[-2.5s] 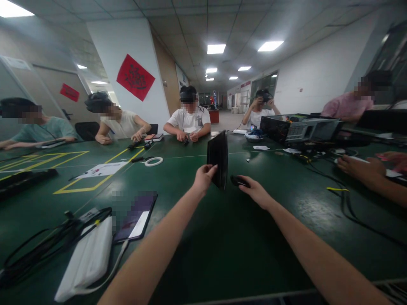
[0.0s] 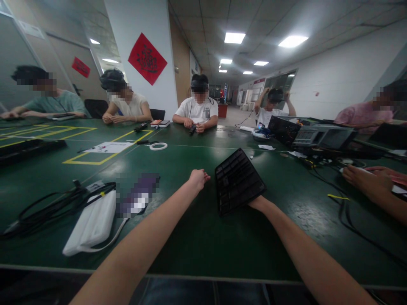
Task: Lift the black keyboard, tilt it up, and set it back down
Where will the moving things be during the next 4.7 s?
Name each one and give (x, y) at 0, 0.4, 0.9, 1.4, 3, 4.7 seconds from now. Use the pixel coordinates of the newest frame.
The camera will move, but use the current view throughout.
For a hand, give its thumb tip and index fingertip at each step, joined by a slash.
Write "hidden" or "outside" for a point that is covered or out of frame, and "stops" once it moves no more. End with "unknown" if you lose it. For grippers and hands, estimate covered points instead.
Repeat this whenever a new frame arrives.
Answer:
black keyboard: (238, 181) (240, 181) (240, 181) (240, 181) (240, 180) (148, 157)
left hand: (207, 170)/(209, 167) (222, 174)/(218, 174) (227, 181)/(223, 181) (227, 179)/(223, 181) (219, 171)/(218, 172) (153, 158)/(147, 159)
right hand: (237, 184)/(229, 181) (237, 179)/(226, 177) (233, 182)/(226, 180) (233, 182)/(225, 179) (234, 181)/(224, 179) (264, 179)/(269, 174)

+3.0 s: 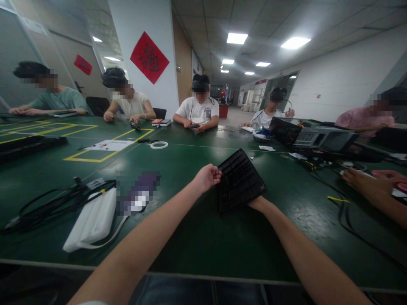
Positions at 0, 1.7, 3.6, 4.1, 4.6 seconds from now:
black keyboard: (240, 180) (149, 155) (150, 157) (152, 152) (154, 147)
left hand: (219, 171)/(218, 172) (154, 157)/(147, 158) unknown
right hand: (234, 181)/(224, 179) (264, 179)/(268, 175) stops

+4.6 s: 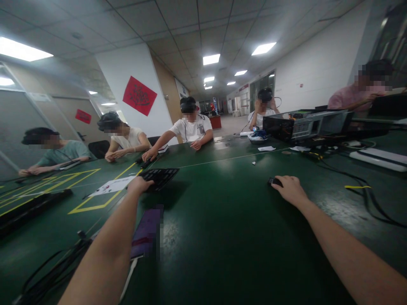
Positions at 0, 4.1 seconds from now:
black keyboard: (155, 179) (251, 193)
left hand: (156, 178)/(146, 179) (236, 195)/(235, 199)
right hand: (273, 182)/(275, 177) (249, 200)/(244, 199)

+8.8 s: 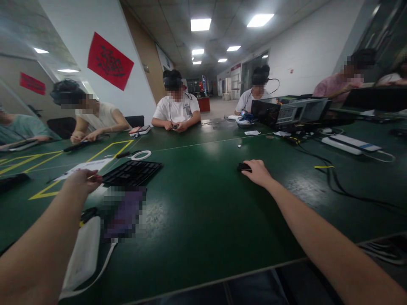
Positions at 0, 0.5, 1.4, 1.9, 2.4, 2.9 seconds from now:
black keyboard: (130, 174) (132, 174) (131, 172) (223, 170) (221, 173) (222, 175)
left hand: (103, 168)/(103, 168) (139, 176)/(129, 174) (140, 172)/(133, 174) (215, 172)/(211, 164) (217, 177)/(212, 169) (220, 181)/(215, 171)
right hand: (243, 171)/(243, 163) (243, 171)/(243, 163) (242, 171)/(242, 163) (227, 178)/(223, 171) (225, 184)/(220, 177) (225, 185)/(219, 179)

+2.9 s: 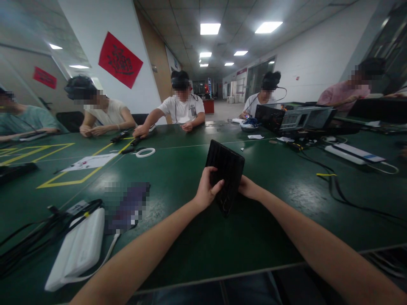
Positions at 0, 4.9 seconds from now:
left hand: (223, 181)/(218, 172) (216, 181)/(211, 178)

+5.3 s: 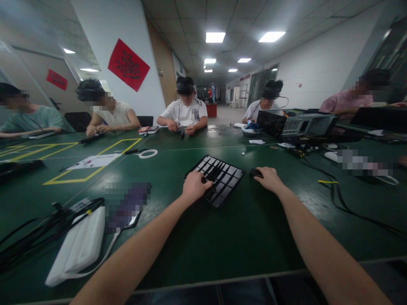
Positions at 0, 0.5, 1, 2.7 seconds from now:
black keyboard: (216, 180) (210, 181) (210, 181) (162, 165)
left hand: (211, 182)/(205, 181) (204, 173)/(197, 173) (196, 172)/(190, 172) (162, 166)/(155, 170)

